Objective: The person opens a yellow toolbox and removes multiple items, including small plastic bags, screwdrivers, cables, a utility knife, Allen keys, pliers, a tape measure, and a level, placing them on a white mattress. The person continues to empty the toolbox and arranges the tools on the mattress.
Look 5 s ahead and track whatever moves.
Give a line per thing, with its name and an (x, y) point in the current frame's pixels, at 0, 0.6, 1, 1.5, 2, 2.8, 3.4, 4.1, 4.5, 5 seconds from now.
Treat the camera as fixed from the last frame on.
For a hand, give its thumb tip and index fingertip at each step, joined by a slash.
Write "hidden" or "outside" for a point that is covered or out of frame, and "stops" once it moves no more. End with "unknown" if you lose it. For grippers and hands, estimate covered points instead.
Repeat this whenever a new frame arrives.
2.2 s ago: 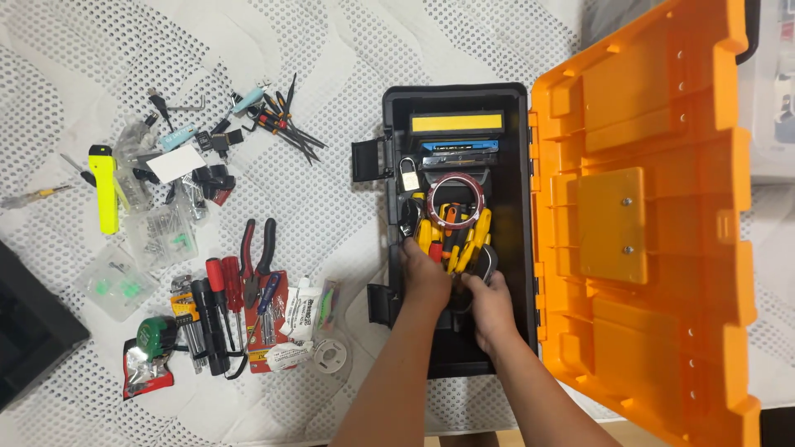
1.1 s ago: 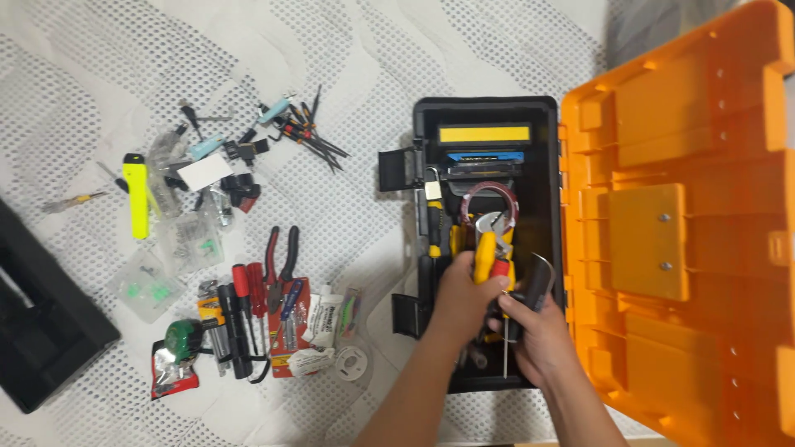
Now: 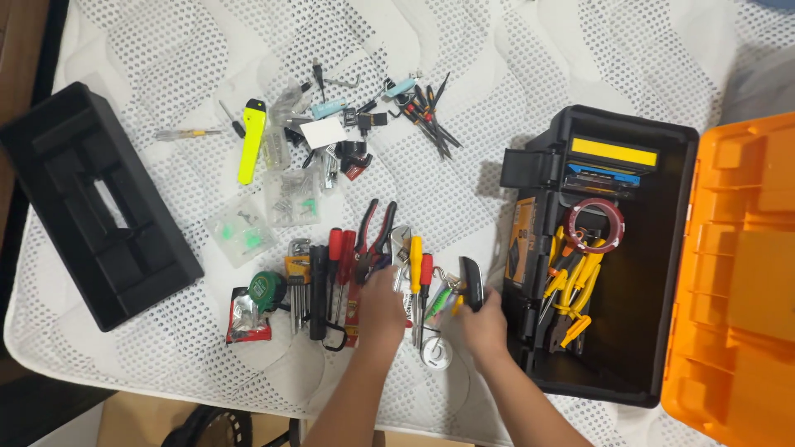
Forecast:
yellow and black box: (612, 154) (612, 154) (612, 154) (612, 154) (612, 154) (612, 154) (612, 154) (611, 141) (756, 124) (447, 171)
red tape roll: (594, 226) (594, 226) (594, 226) (603, 253) (428, 293) (348, 293) stops
yellow-handled pliers: (580, 283) (580, 283) (579, 278) (583, 283) (578, 286) (505, 310) (418, 285) (423, 280) stops
blue drill bit pack: (604, 175) (604, 175) (604, 175) (604, 175) (604, 175) (604, 175) (604, 175) (623, 164) (634, 158) (391, 127)
clear case of metal bits: (599, 187) (599, 187) (599, 187) (599, 187) (599, 187) (599, 187) (599, 187) hidden hidden (412, 121)
left hand: (396, 294)/(393, 271) (451, 325)/(462, 314) (603, 305)/(608, 283) (598, 286)/(593, 272) (446, 330)/(427, 304) (411, 328)/(408, 315) (435, 309)/(427, 291) (602, 200)/(603, 180) (608, 168)/(610, 162) (409, 138)/(408, 140)
right hand: (460, 306)/(487, 290) (579, 332)/(580, 324) (552, 302)/(587, 289) (552, 317)/(577, 296) (564, 313)/(575, 302) (507, 348)/(506, 335) (599, 242)/(610, 225) (623, 161)/(638, 136) (766, 152)/(789, 134) (479, 176)/(459, 176)

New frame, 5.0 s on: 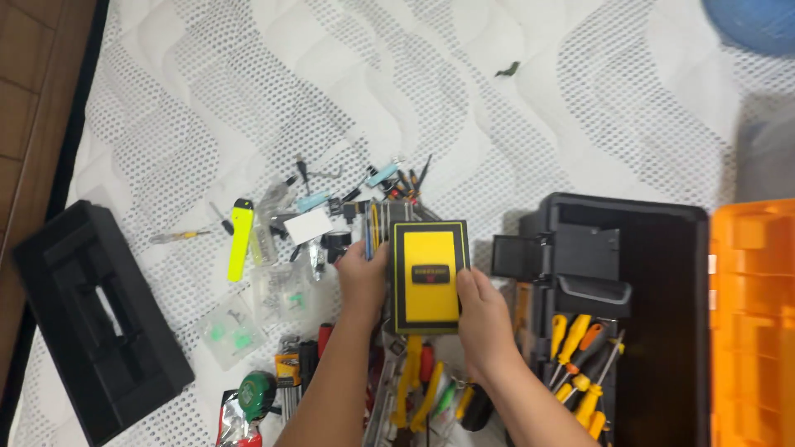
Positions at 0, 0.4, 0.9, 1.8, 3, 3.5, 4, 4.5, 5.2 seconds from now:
yellow and black box: (429, 276) (464, 239) (471, 247) stops
clear case of metal bits: (390, 223) (406, 226) (404, 241) stops
black pouch with gray trim: (593, 296) (593, 296) (593, 296) (481, 282) (426, 225) stops
bunch of yellow and orange screwdrivers: (576, 348) (576, 348) (576, 348) (576, 348) (567, 344) (555, 338) (638, 379) (392, 339) (386, 329)
black and yellow screwdrivers: hidden hidden hidden hidden (603, 369) (608, 384) (663, 385) (475, 344) (446, 321)
left hand: (388, 241)/(390, 238) (371, 234)/(356, 220) (410, 304)/(400, 282) (501, 307)/(480, 281) (571, 396)/(546, 357) (565, 396)/(545, 373) outside/(612, 426) (408, 389)/(406, 376) (355, 365)/(343, 346)
right hand: (464, 278)/(445, 275) (445, 269)/(479, 229) (559, 317)/(550, 308) (528, 346)/(528, 307) (596, 404)/(604, 400) (608, 415)/(600, 419) (633, 429)/(628, 413) (467, 372)/(468, 370) (445, 360)/(460, 334)

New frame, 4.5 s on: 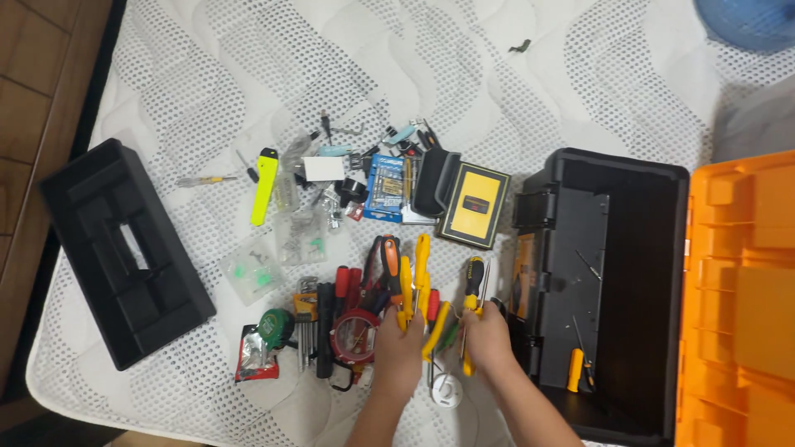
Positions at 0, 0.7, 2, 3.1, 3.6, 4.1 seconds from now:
bunch of yellow and orange screwdrivers: (405, 276) (389, 281) stops
black and yellow screwdrivers: (473, 292) (451, 270) (444, 278) stops
large black-yellow and blue screwdrivers: hidden hidden (536, 286) (451, 284) (420, 293) (410, 300)
left hand: (420, 316)/(417, 307) (367, 302)/(356, 288) (556, 330)/(528, 295) (475, 324)/(453, 301) (434, 331)/(418, 313) (428, 340)/(414, 326)
right hand: (467, 311)/(467, 312) (450, 298)/(463, 278) (580, 343)/(588, 331) (546, 230)/(554, 223) (555, 236)/(554, 241) (563, 244)/(565, 241)

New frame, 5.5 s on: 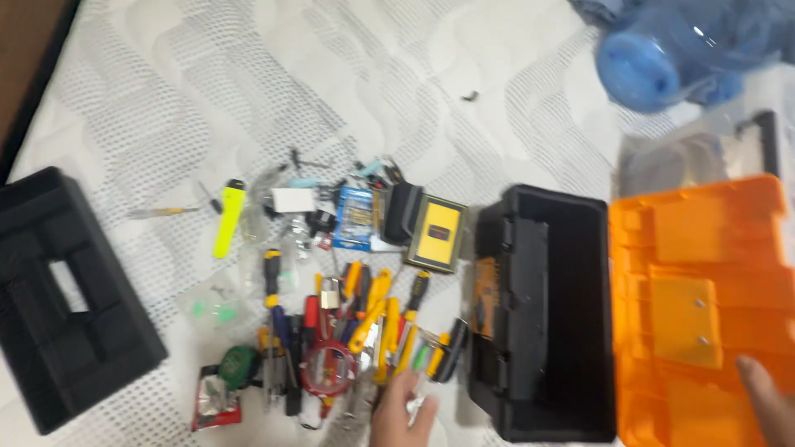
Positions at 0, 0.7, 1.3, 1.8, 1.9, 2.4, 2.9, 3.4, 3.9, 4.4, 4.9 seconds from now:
yellow and black box: (437, 233) (437, 233) (437, 233) (437, 233) (437, 233) (437, 233) (437, 233) (430, 233) (524, 227) (552, 206) (548, 221)
left hand: (426, 390)/(402, 361) (514, 322)/(494, 289) (516, 345)/(488, 323) outside outside (349, 387)/(348, 369) (398, 276)/(388, 263) (416, 264)/(408, 261) (495, 266)/(482, 246) (512, 290)/(489, 252) (510, 291)/(490, 251)

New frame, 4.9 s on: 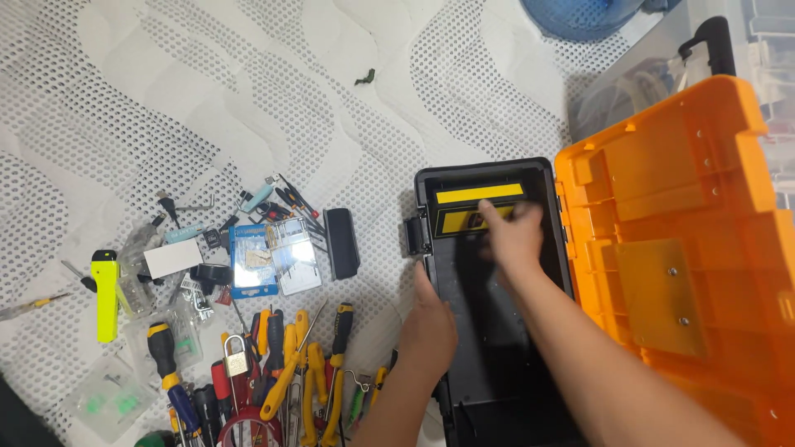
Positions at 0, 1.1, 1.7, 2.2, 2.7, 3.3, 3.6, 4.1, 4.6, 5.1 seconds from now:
black toolbox with orange lid: (565, 298) (576, 257) stops
yellow and black box: (479, 205) (491, 179) stops
blue drill bit pack: (252, 260) (241, 246) (248, 253) (273, 269) (249, 282) (304, 299) (316, 308) (324, 307) (321, 344) outside
clear case of metal bits: (294, 256) (294, 256) (294, 256) (308, 252) (308, 253) (309, 243) stops
clear plastic cover with price label: hidden hidden hidden hidden (243, 281) (328, 295) (306, 326) (312, 321) (313, 372) outside
left hand: (447, 304)/(415, 262) (276, 261)/(217, 253) (283, 277)/(236, 260) (278, 283)/(238, 268) (240, 296)/(241, 285) (235, 304)/(280, 284) (241, 314)/(289, 292) (258, 319)/(289, 294) (257, 368)/(285, 334) outside
right hand: (485, 202)/(504, 204) (481, 262)/(477, 259) (390, 346)/(395, 322) (301, 317)/(298, 275) (296, 290)/(305, 267) (338, 301)/(338, 282) (324, 321)/(326, 302) (329, 317)/(339, 299) (352, 360)/(361, 356) outside/(399, 439)

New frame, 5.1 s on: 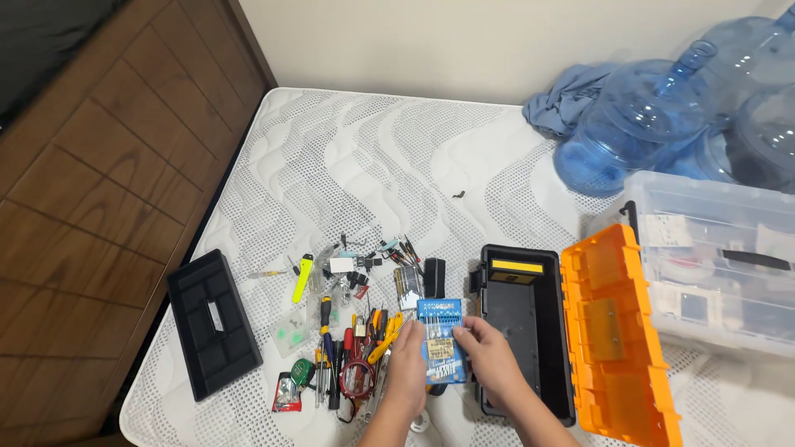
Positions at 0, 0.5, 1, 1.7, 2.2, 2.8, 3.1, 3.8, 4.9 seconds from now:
blue drill bit pack: (441, 340) (427, 310) (420, 308) (423, 310) (426, 336) (444, 323) (446, 326) (439, 341) (438, 347)
clear plastic cover with price label: (440, 346) hidden hidden hidden (426, 336) (441, 319) (445, 323) (437, 336) (518, 348)
left hand: (417, 325)/(433, 324) (411, 305)/(422, 296) (378, 304)/(418, 290) (409, 311)/(416, 296) (410, 318)/(419, 309) (429, 337)/(432, 328) (433, 341)/(433, 331) (403, 313)/(447, 312) (389, 320)/(440, 304)
right hand: (456, 330)/(449, 328) (425, 347)/(452, 303) (420, 345)/(437, 305) (417, 344)/(435, 308) (437, 310)/(433, 314) (452, 326)/(456, 339) (455, 331)/(458, 344) (452, 347)/(471, 345) (526, 316)/(518, 313)

